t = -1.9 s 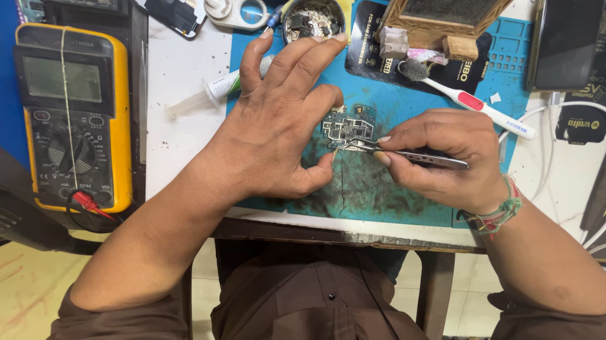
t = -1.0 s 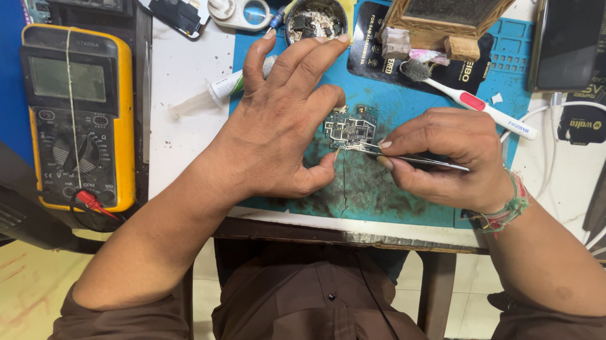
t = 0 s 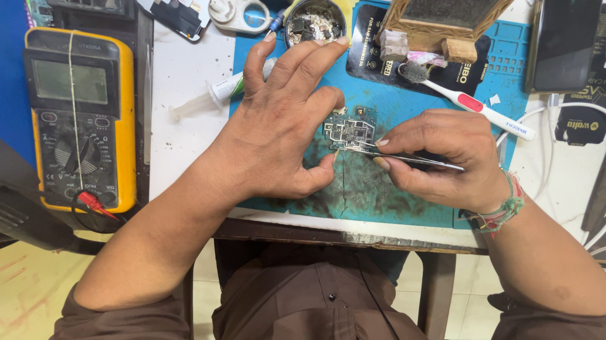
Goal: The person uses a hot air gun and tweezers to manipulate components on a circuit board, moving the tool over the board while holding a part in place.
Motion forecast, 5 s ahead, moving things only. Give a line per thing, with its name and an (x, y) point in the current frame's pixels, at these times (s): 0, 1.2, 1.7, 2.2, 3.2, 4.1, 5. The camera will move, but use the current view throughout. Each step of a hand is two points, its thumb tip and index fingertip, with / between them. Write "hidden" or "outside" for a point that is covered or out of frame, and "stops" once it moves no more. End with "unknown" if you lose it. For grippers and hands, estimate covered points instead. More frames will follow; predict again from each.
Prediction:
metal tweezers: (412, 158) (413, 159) (432, 144) (438, 110) (440, 139) (457, 146) (422, 167)
black and yellow hot air gun: (24, 215) (24, 215) (24, 215) (24, 215) (24, 215) outside (405, 185)
left hand: (332, 165)/(331, 110) (330, 163)/(331, 110) (329, 164)/(330, 111) (329, 165)/(331, 112) outside/(362, 338) outside outside
right hand: (387, 162)/(387, 148) (390, 163)/(390, 150) (403, 139)/(407, 127) (423, 110)/(435, 98) (417, 132)/(426, 124) (424, 143)/(422, 127) (402, 194)/(403, 191)

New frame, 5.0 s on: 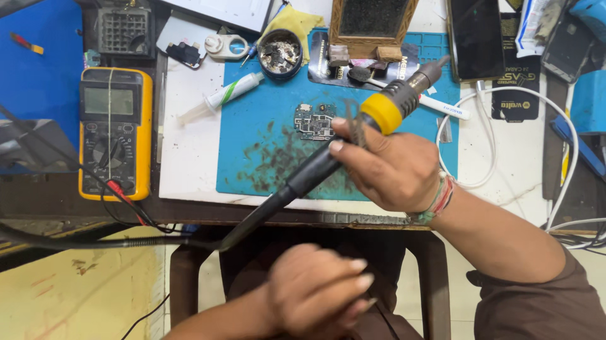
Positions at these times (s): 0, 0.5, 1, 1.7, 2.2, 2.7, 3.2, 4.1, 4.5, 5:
metal tweezers: (354, 127) (372, 169) (374, 98) (389, 96) (363, 104) (361, 110) (411, 80) (492, 31) (495, 33) (493, 36)
black and yellow hot air gun: (346, 144) (293, 170) (216, 46) (188, 22) (187, 28) (190, 31) (192, 28) stops
left hand: (364, 285)/(362, 265) (280, 208)/(270, 153) outside/(208, 29) (221, 14)/(224, 40) (233, 19)/(230, 46) (238, 18)/(236, 46) stops
right hand: (349, 156)/(339, 142) (359, 188)/(364, 178) (357, 101)/(353, 77) (361, 102)/(362, 94) (340, 113)/(337, 99) (345, 119)/(338, 110) (469, 44)/(486, 55) (449, 39)/(456, 48) stops

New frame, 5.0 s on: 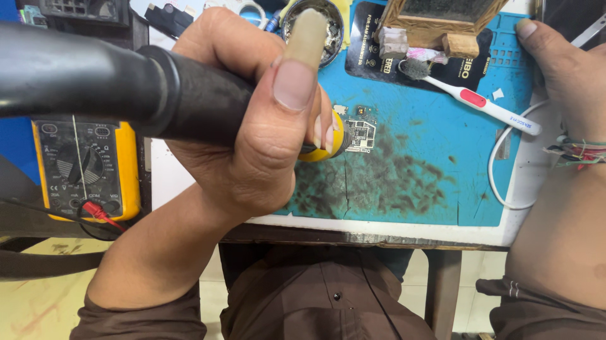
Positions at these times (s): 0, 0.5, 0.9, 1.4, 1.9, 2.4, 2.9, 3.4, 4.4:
metal tweezers: (589, 33) (592, 34) (591, 31) (593, 33) (551, 75) (445, 128) (442, 94) (426, 116) (423, 125)
black and yellow hot air gun: (213, 104) (215, 102) (211, 102) (214, 98) (219, 106) (221, 106) (224, 108) (208, 107) (198, 118)
left hand: (295, 72)/(278, 105) (299, 73)/(278, 101) (295, 77)/(281, 104) (295, 73)/(280, 101) (300, 73)/(282, 103) (303, 71)/(288, 109) (305, 75)/(287, 110) (299, 81)/(275, 105) (283, 78)/(274, 103)
right hand: (532, 29)/(530, 41) (536, 27)/(528, 44) (535, 27)/(531, 41) (537, 21)/(532, 34) (542, 80)/(523, 60) (412, 133)/(418, 109) (409, 99)/(408, 90) (396, 127)/(404, 123) (389, 137)/(396, 131)

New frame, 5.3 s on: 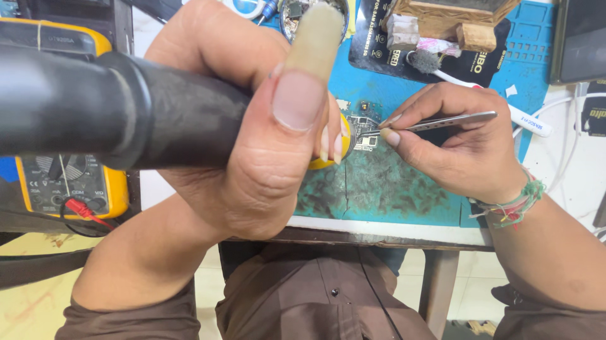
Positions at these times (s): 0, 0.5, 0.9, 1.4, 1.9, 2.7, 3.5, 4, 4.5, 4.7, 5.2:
black and yellow hot air gun: (189, 121) (193, 115) (195, 116) (194, 118) (195, 118) (165, 136) (163, 135) (188, 123) (190, 122) (206, 127) (206, 125)
left hand: (293, 59)/(274, 94) (279, 52)/(267, 87) (282, 52)/(273, 96) (280, 51)/(274, 98) (280, 49)/(277, 106) (294, 107)/(283, 138) (289, 61)/(277, 89) (297, 55)/(287, 79) (295, 49)/(289, 70) (315, 71)/(303, 85) (300, 63)/(296, 78)

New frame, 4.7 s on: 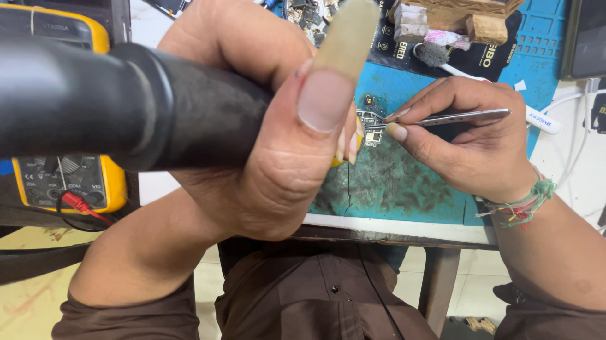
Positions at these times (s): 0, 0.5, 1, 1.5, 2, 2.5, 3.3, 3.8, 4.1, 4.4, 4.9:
metal tweezers: (438, 120) (438, 120) (439, 120) (439, 121) (437, 124) (434, 129) (434, 129) (437, 130) (460, 114) (420, 97) (417, 108)
black and yellow hot air gun: (208, 115) (208, 113) (193, 113) (184, 100) (181, 97) (178, 96) (176, 100) (174, 104) (140, 112) (141, 109) (145, 114)
small circuit board: (369, 123) (369, 123) (369, 123) (369, 123) (369, 123) (369, 123) (369, 123) (369, 123) (369, 123) (369, 123) (351, 118)
left hand: (325, 56)/(311, 72) (309, 48)/(304, 64) (299, 41)/(298, 55) (289, 39)/(292, 50) (275, 37)/(282, 43) (269, 41)/(279, 44) (265, 43)/(281, 45) (257, 42)/(276, 40) (244, 61)/(269, 58) (221, 45)/(252, 38) (239, 108)/(210, 17)
right hand: (402, 131)/(411, 127) (402, 130)/(410, 127) (401, 131)/(409, 127) (401, 131)/(409, 127) (402, 134)/(406, 129) (402, 142)/(404, 132) (402, 142)/(404, 133) (402, 142)/(406, 131) (416, 109)/(419, 101) (397, 141)/(392, 99) (387, 155)/(390, 119)

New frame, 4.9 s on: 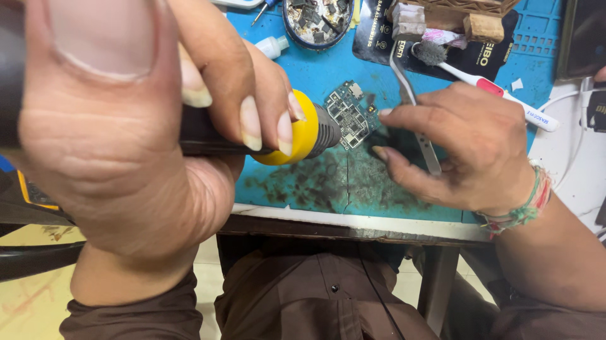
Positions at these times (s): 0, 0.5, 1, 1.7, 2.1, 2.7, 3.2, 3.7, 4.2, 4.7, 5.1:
metal tweezers: (414, 106) (389, 76) (382, 82) (481, 119) (462, 128) (474, 115) hidden hidden hidden (514, 133) (461, 119)
black and yellow hot air gun: (142, 109) (129, 112) (113, 116) (114, 103) (142, 92) (136, 91) (137, 96) (124, 97) (135, 100) (155, 92) (183, 99)
small circuit board: (347, 114) (348, 115) (352, 122) (369, 127) stops
left hand: (236, 104)/(206, 12) (237, 101)/(218, 56) (195, 43)/(204, 69) (248, 90)/(327, 77) unknown
right hand: (384, 153)/(386, 117) (373, 163)/(365, 73) (370, 157)/(359, 86) (434, 115)/(433, 95) (422, 120)/(428, 94) (438, 100)/(436, 94) (499, 99)/(490, 89) (483, 112)/(471, 102) (476, 119)/(465, 103) (482, 118)/(463, 101) (426, 123)/(425, 106)

